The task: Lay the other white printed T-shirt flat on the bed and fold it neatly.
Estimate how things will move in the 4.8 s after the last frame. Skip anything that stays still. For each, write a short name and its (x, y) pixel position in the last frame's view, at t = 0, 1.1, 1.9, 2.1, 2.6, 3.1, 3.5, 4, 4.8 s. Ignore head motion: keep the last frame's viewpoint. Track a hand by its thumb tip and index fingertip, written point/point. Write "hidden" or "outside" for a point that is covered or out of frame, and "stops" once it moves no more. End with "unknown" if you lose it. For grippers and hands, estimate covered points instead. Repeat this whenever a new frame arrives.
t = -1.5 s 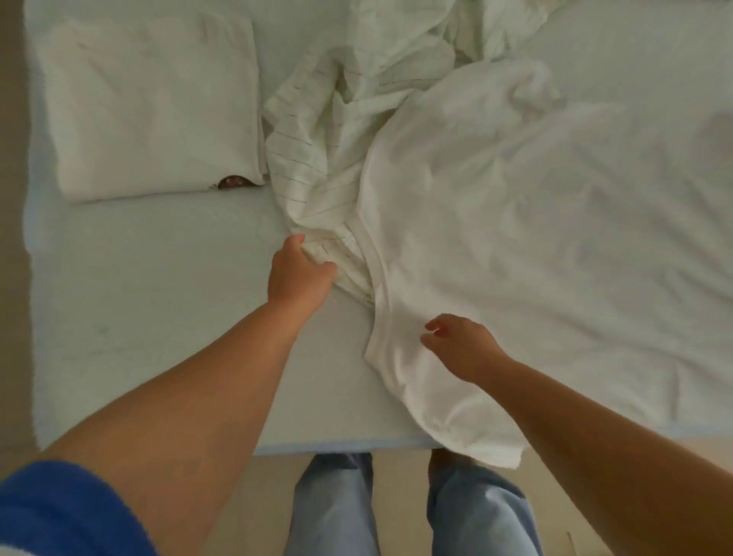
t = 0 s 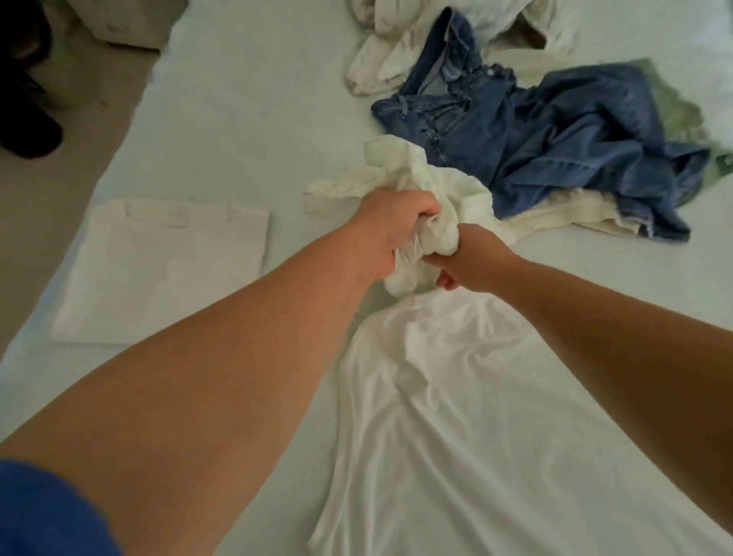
white T-shirt: (504, 447) (518, 478) (522, 456) (511, 461) (494, 483) (482, 522) (483, 518) (483, 527) (542, 490)
left hand: (436, 214)/(438, 212) (372, 320)/(370, 321) (331, 472)/(307, 457) (334, 547)/(316, 549) outside outside outside outside outside
right hand: (417, 255)/(426, 248) (481, 320)/(488, 313) (413, 535)/(420, 505) outside outside outside outside outside outside

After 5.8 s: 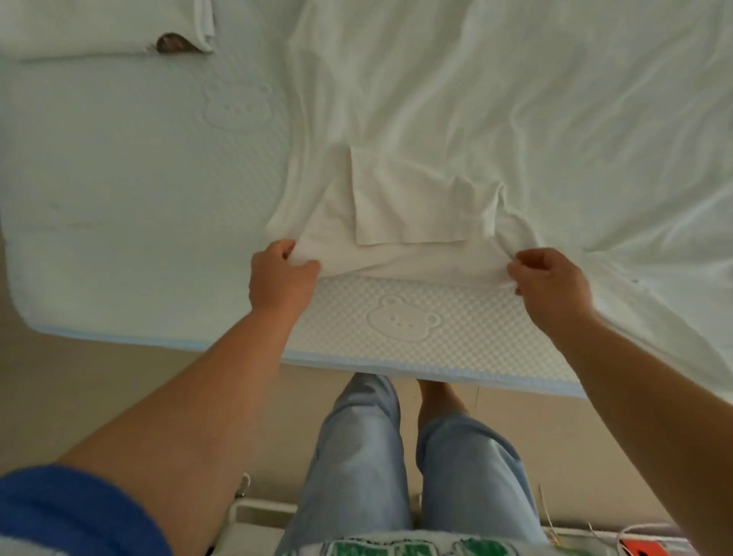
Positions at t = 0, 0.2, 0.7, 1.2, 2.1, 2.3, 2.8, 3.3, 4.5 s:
white T-shirt: (515, 126) (504, 131) (501, 139) (601, 133) (656, 170) (667, 144) (629, 145) (615, 152) (627, 142)
left hand: (313, 257)/(297, 242) (310, 252)/(306, 258) (301, 249)/(290, 256) (511, 246)/(516, 232) (551, 294)/(538, 291) (568, 248)/(555, 250) (517, 234)/(496, 232) (516, 214)/(480, 196) outside
right hand: (509, 258)/(512, 251) (514, 269)/(537, 238) (521, 252)/(530, 249) (644, 353)/(661, 332) outside outside outside outside outside

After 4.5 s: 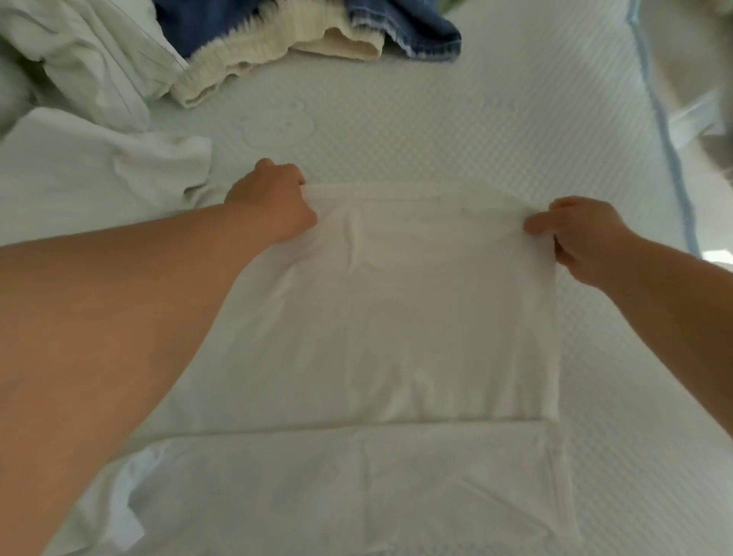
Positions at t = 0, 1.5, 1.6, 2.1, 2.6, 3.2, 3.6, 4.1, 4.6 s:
white T-shirt: (309, 344) (277, 342) (271, 340) (250, 359) (255, 408) (264, 399) (267, 402) (272, 400) (270, 394)
left hand: (309, 210)/(299, 183) (247, 178)/(232, 183) (243, 184)/(219, 174) (180, 234)/(164, 242) (177, 366)/(174, 376) (223, 390)/(224, 383) (283, 301)/(278, 277) (285, 299)/(266, 293) (275, 280)/(246, 285)
right hand: (516, 234)/(548, 219) (504, 206)/(517, 196) (518, 208)/(534, 190) (527, 249)/(538, 233) (564, 368)/(549, 354) (561, 324)/(559, 309) (518, 317)/(522, 310) (527, 286)/(515, 282) (518, 244)/(528, 240)

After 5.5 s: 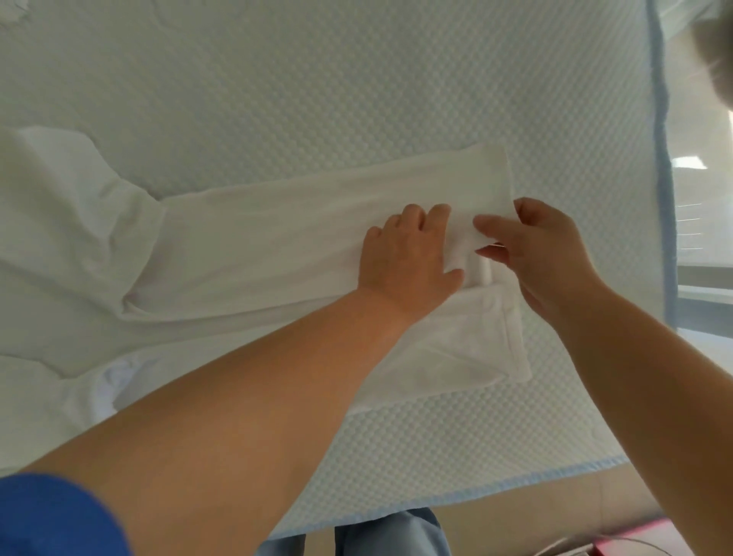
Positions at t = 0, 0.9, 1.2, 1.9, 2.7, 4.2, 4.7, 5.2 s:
white T-shirt: (229, 298) (233, 285) (244, 284) (257, 288) (229, 310) (229, 310) (240, 303) (192, 338)
left hand: (458, 264)/(442, 204) (431, 193)/(417, 220) (434, 191)/(423, 221) (463, 248)/(468, 216) (273, 288)/(247, 217) (318, 393)/(302, 324) (278, 371)/(252, 308) (147, 443)/(134, 406)
right hand: (471, 219)/(478, 219) (484, 264)/(497, 262) (502, 260)/(513, 266) (486, 162)/(495, 147) (444, 248)/(480, 197) (478, 369)/(503, 309) (504, 350)/(506, 338) (404, 400)/(411, 364)

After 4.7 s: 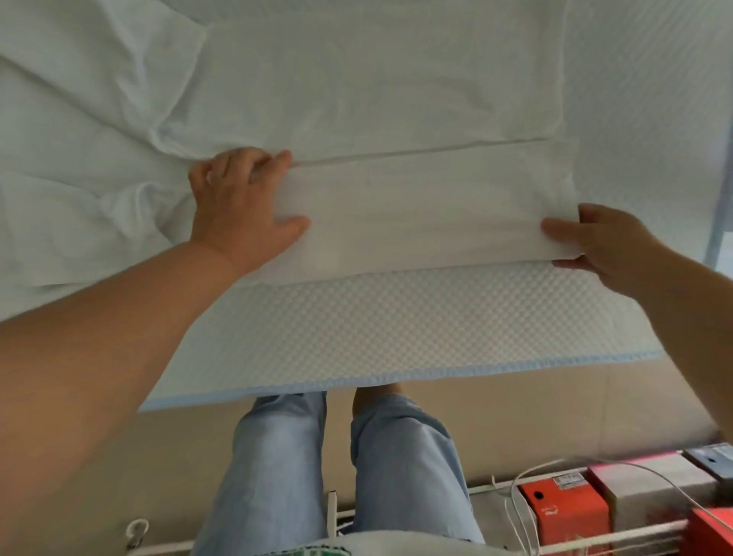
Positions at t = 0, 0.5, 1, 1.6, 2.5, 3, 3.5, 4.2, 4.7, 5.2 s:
white T-shirt: (269, 143) (224, 163) (218, 173) (119, 176) (104, 164) (144, 159) (151, 147) (140, 150) (135, 161) (124, 180)
left hand: (305, 223)/(281, 157) (183, 262)/(170, 229) (9, 304)/outside outside outside (1, 221)/(20, 246) outside outside outside outside
right hand: (536, 224)/(538, 217) (429, 251)/(438, 220) (258, 297)/(262, 254) (249, 276)/(252, 270) (85, 220)/(110, 215) (120, 198)/(136, 217) (117, 208)/(142, 179) (97, 210)/(96, 166) (128, 321)/(71, 241) (128, 303)/(133, 305)

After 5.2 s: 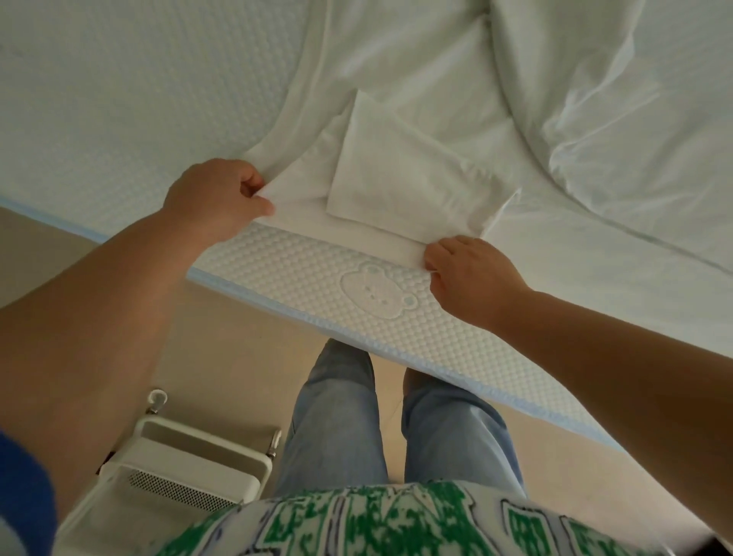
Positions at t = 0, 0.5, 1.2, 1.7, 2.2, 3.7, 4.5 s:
white T-shirt: (550, 183) (551, 186) (595, 167) (579, 171) (548, 165) (547, 170) (533, 167)
left hand: (276, 201)/(265, 194) (373, 205)/(369, 192) outside (389, 69)/(385, 77) (365, 116)/(339, 129) outside/(428, 27) (343, 92)/(332, 67)
right hand: (439, 266)/(431, 265) (497, 292)/(505, 308) (564, 68)/(593, 58) (489, 218)/(485, 200) (478, 235)/(484, 212) (533, 65)/(547, 53) (434, 53)/outside

